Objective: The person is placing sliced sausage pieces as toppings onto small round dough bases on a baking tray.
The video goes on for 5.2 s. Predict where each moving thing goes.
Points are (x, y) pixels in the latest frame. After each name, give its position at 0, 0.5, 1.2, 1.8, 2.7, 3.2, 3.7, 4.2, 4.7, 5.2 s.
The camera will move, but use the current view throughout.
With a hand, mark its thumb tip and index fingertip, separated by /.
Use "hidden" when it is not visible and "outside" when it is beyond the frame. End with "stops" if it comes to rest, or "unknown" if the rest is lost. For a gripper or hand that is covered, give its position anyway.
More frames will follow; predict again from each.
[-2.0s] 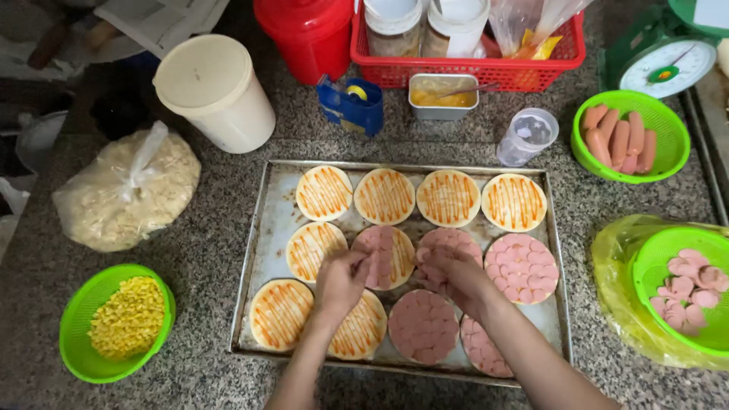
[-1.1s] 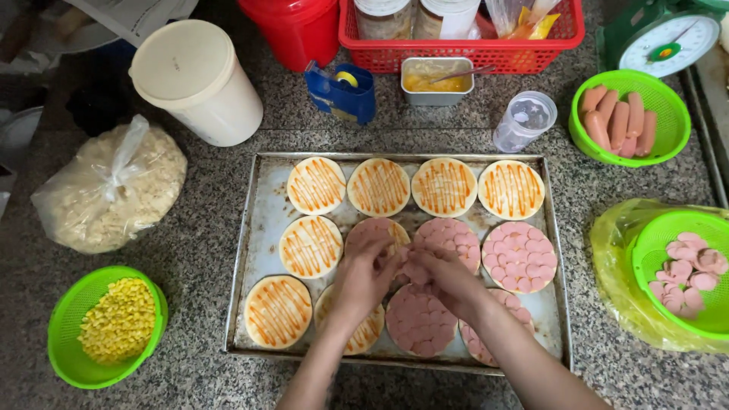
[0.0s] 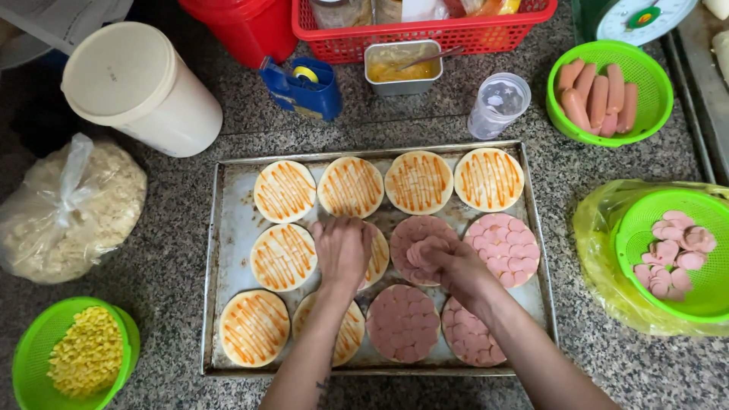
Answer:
handful of pink sausage slices: (425, 254) (418, 250) (414, 266) (414, 261) (427, 260) (426, 263) (424, 262) (411, 271) (410, 271) (416, 276)
left hand: (369, 229)/(363, 233) (386, 233)/(384, 239) (409, 258)/(402, 254) (407, 259)/(398, 257) (365, 236)/(363, 249) (378, 238)/(373, 245) (376, 240)/(371, 244) (396, 262)/(390, 261) (399, 273)/(394, 268) (367, 263)/(360, 272)
right hand: (422, 250)/(420, 240) (423, 232)/(415, 226) (413, 243)/(404, 241) (416, 232)/(403, 238) (419, 239)/(419, 249) (417, 248)/(420, 258) (422, 237)/(420, 248) (405, 255)/(405, 261) (397, 267)/(408, 281) (402, 250)/(411, 276)

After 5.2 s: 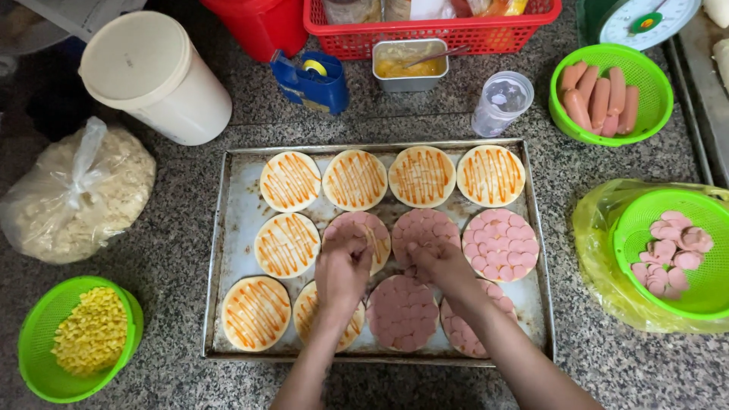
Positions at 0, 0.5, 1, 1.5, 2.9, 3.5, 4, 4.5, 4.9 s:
handful of pink sausage slices: (419, 265) (434, 255) (428, 252) (426, 256) (429, 263) (416, 271) (410, 280) (411, 277) (403, 279)
left hand: (371, 251)/(364, 260) (381, 246)/(373, 251) (381, 243)/(372, 249) (381, 238)/(371, 242) (381, 259)/(372, 263) (398, 264)/(395, 258) (393, 263)/(394, 260) (392, 269)/(392, 266) (390, 271)/(387, 265)
right hand: (406, 239)/(414, 265) (428, 233)/(427, 245) (417, 240)/(417, 247) (425, 248)/(430, 257) (427, 246)/(428, 251) (410, 248)/(412, 261) (401, 253)/(401, 259) (406, 250)/(405, 260) (397, 252)/(400, 264)

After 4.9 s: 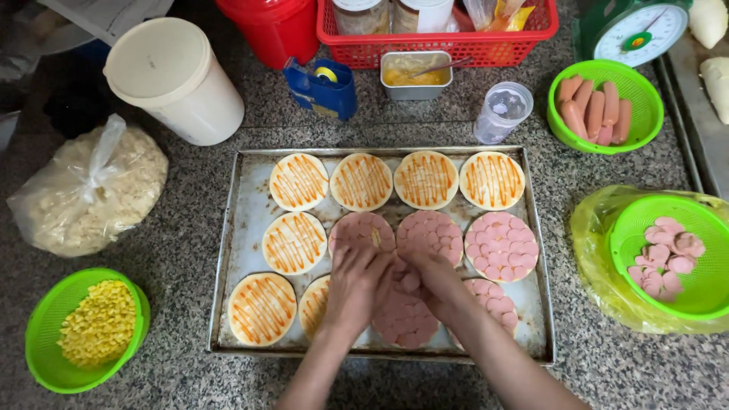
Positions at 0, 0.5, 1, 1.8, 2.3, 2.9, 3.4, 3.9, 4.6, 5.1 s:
handful of pink sausage slices: (407, 277) (406, 276) (423, 260) (412, 265) (410, 272) (421, 253) (418, 251) (414, 256) (423, 256) (415, 260)
left hand: (395, 266)/(392, 260) (398, 268)/(398, 263) (385, 268)/(380, 268) (396, 260)/(390, 256) (396, 263)/(391, 258) (381, 231)/(376, 237) (381, 222)/(380, 229) (401, 245)/(396, 246) (377, 247)/(370, 247) (374, 237)/(368, 241)
right hand: (401, 250)/(404, 263) (400, 247)/(402, 258) (422, 236)/(422, 248) (409, 238)/(406, 249) (404, 248)/(402, 259) (420, 242)/(426, 248) (408, 226)/(412, 236) (409, 234)/(413, 244) (426, 233)/(425, 243) (416, 237)/(414, 246)

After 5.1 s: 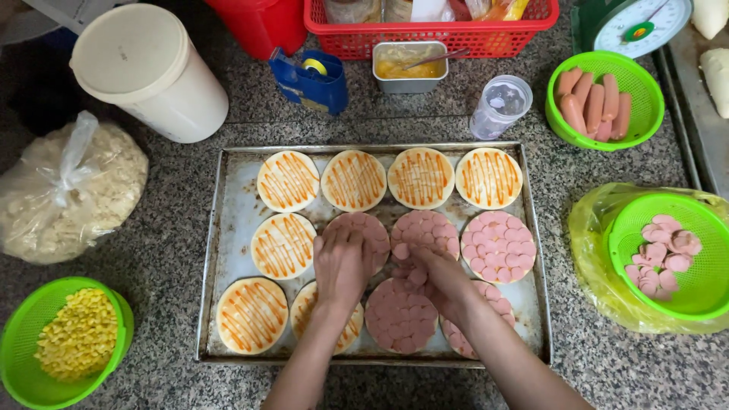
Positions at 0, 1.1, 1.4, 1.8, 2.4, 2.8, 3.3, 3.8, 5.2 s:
handful of pink sausage slices: (410, 265) (410, 268) (415, 283) (439, 323) (446, 382) (389, 365) (371, 319) (435, 328) (400, 341)
left hand: (366, 242)/(360, 246) (362, 252)/(358, 251) (417, 289)/(410, 275) (440, 335)/(435, 323) outside/(451, 398) (364, 385)/(376, 358) (226, 282)/(214, 256) (225, 258)/(225, 241) (384, 356)/(381, 346)
right hand: (410, 242)/(409, 251) (416, 234)/(407, 264) (414, 243)/(410, 268) (441, 279)/(440, 308) (446, 339)/(444, 366) (384, 332)/(375, 346) (372, 298)/(364, 292) (448, 306)/(432, 304) (412, 317)/(402, 318)

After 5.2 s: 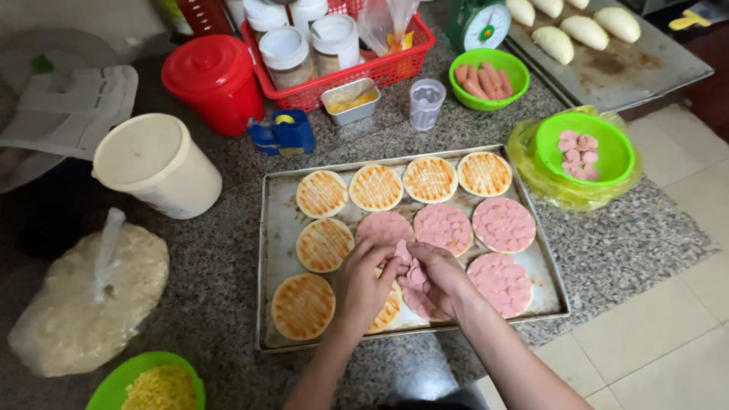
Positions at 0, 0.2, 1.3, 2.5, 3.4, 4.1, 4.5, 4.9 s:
handful of pink sausage slices: (410, 266) (399, 273) (408, 280) (410, 285) (396, 273) (388, 274) stops
round pink sausage slice: hidden hidden (397, 263) (364, 284) hidden hidden hidden hidden
left hand: (401, 262)/(395, 255) (387, 266)/(385, 264) (360, 271)/(353, 275) (362, 283)/(357, 283) (394, 280)/(385, 276) (377, 270)/(377, 264) (370, 265)/(374, 256) (374, 269)/(374, 258)
right hand: (411, 243)/(405, 250) (399, 250)/(393, 260) (398, 261)/(398, 263) (412, 259)/(402, 267) (395, 252)/(390, 258) (393, 252)/(387, 263) (390, 258)/(386, 265) (384, 258)/(381, 260)

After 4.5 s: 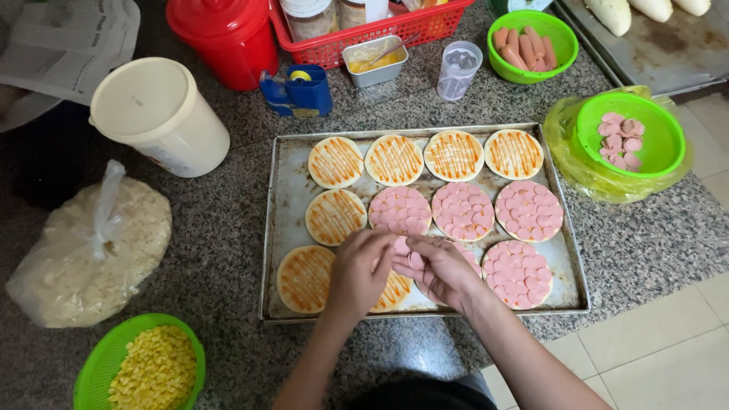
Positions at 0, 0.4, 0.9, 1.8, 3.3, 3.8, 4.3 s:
handful of pink sausage slices: (408, 255) (407, 259) (415, 260) (412, 269) (414, 278) (406, 285) (401, 287)
left hand: (390, 249)/(396, 240) (393, 253)/(395, 241) (359, 261)/(353, 266) (377, 273)/(368, 281) (383, 279)/(376, 283) (394, 276)/(391, 275) (387, 275)/(381, 279)
right hand: (412, 242)/(405, 249) (405, 242)/(400, 243) (415, 245)/(415, 244) (409, 255)/(406, 257) (414, 262)/(410, 266) (399, 270)/(397, 270) (391, 272)/(392, 274)

